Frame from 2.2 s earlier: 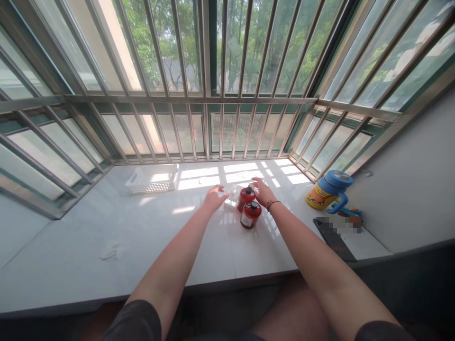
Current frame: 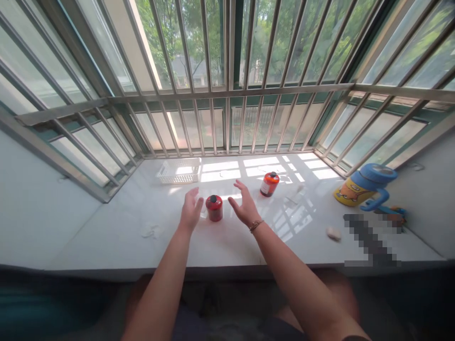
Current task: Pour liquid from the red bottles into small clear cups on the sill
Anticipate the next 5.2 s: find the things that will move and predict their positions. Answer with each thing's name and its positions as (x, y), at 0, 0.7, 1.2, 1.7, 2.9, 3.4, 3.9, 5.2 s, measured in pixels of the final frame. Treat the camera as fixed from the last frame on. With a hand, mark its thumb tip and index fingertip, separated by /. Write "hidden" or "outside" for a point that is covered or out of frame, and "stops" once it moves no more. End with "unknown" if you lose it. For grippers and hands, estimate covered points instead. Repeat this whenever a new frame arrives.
dark red bottle: (215, 208) (260, 231) (255, 224) (255, 223) (250, 221) stops
clear square bottle: (198, 207) (208, 215) (210, 219) (211, 218) (210, 219) (210, 219) hidden (211, 219)
black bottle cap: (214, 199) (266, 223) (259, 216) (259, 216) (254, 213) stops
white pump dispenser top: hidden (209, 205) (209, 210) (209, 210) (208, 211) (208, 212) hidden (175, 207)
left hand: (203, 197)/(198, 188) (212, 209)/(212, 202) (217, 213)/(212, 208) stops
right hand: (231, 199)/(236, 184) (260, 225)/(262, 217) (254, 219)/(259, 213) (257, 218)/(257, 212) (243, 218)/(250, 210) (244, 217)/(253, 208) (244, 217)/(253, 207) (244, 218)/(255, 211)

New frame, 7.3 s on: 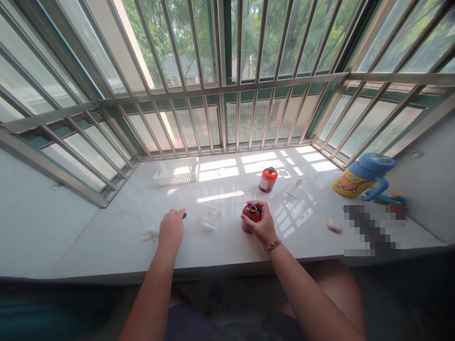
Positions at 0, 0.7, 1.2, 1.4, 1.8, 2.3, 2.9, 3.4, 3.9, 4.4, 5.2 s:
dark red bottle: (251, 218) (250, 219) (252, 221) (252, 221) (252, 221) (252, 221) (244, 223) (230, 234) (230, 239) stops
clear square bottle: (210, 220) (212, 217) (216, 225) (223, 229) (250, 231) (269, 230) (278, 231) (257, 243) (257, 244) (257, 240) (256, 240)
left hand: (179, 219)/(185, 210) (219, 222)/(208, 202) (222, 231)/(211, 205) (229, 239)/(216, 202) (256, 244)/(243, 207) (243, 229)/(229, 201) (254, 235)/(244, 214) (238, 247)/(229, 221) (239, 254)/(227, 225) (241, 254)/(230, 226) (241, 255)/(230, 228)
right hand: (243, 216)/(253, 206) (241, 219)/(252, 205) (254, 221)/(261, 205) (248, 244)/(252, 220) (238, 247)/(256, 220) (260, 241)/(274, 219) (272, 241)/(285, 223) (254, 256)/(260, 232) (254, 258)/(259, 232) (254, 254)/(258, 227) (255, 252)/(252, 223)

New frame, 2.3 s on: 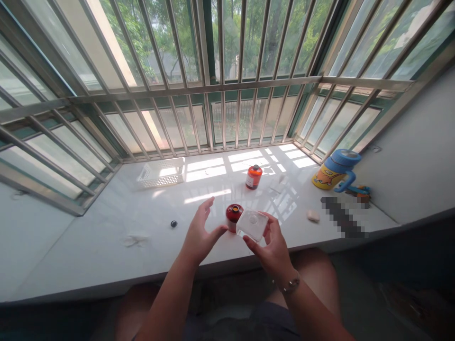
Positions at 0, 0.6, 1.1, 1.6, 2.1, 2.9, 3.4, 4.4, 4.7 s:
dark red bottle: (234, 217) (229, 221) (215, 233) (216, 237) (217, 239) (215, 240) stops
clear square bottle: (252, 225) (261, 226) (242, 239) (243, 240) (242, 236) (241, 236) stops
left hand: (229, 226)/(215, 200) (241, 231)/(231, 213) (226, 245)/(216, 220) (226, 252)/(215, 224) stops
right hand: (245, 237)/(258, 215) (257, 236)/(269, 218) (241, 252)/(247, 228) (241, 254)/(245, 228) (240, 250)/(244, 224) (241, 248)/(238, 220) (240, 247)/(235, 219) stops

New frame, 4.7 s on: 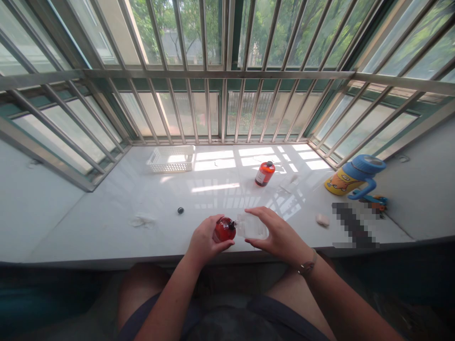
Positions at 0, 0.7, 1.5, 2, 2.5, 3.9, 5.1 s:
right hand: (249, 238)/(244, 212) (251, 236)/(244, 211) (255, 234)/(243, 212) (256, 234)/(242, 212) (256, 232)/(241, 212) (260, 229)/(241, 213) (261, 226)/(240, 215)

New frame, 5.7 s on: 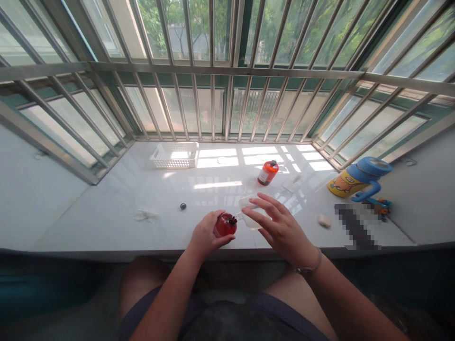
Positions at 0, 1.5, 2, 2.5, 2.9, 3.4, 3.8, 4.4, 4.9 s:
clear square bottle: (253, 216) (250, 211) (249, 210) (247, 210) (246, 209) (244, 208) stops
right hand: (264, 220)/(243, 211) (262, 217)/(240, 212) (261, 216)/(239, 212) (260, 215)/(238, 212) (258, 216)/(237, 213) (255, 216)/(234, 213) (253, 217)/(234, 214) (251, 220)/(232, 217) (251, 220)/(232, 217)

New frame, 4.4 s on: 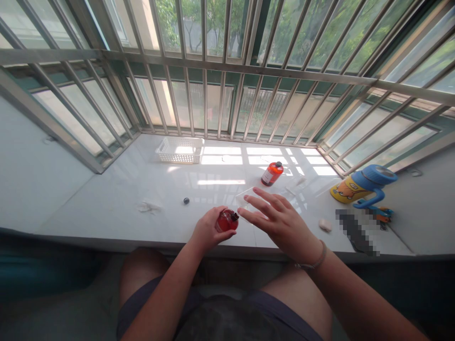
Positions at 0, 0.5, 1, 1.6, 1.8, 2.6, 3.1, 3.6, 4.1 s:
clear square bottle: (249, 204) (248, 204) (253, 214) (270, 217) (265, 218) (261, 216) (272, 216) stops
black bottle cap: (186, 201) (186, 201) (186, 201) (186, 201) (186, 201) (186, 201) (186, 201) (187, 199) (221, 203)
left hand: (235, 233)/(228, 209) (235, 232)/(228, 209) (236, 233)/(224, 208) (246, 234)/(234, 210) (245, 234)/(235, 210) (242, 234)/(231, 210) (222, 225)/(212, 198) (189, 202)/(189, 198) (223, 209)/(223, 202)
right hand: (256, 218)/(239, 213) (256, 218)/(238, 214) (251, 223)/(255, 200) (264, 227)/(275, 203) (260, 230)/(270, 204) (257, 227)/(265, 199) (267, 222)/(278, 209) stops

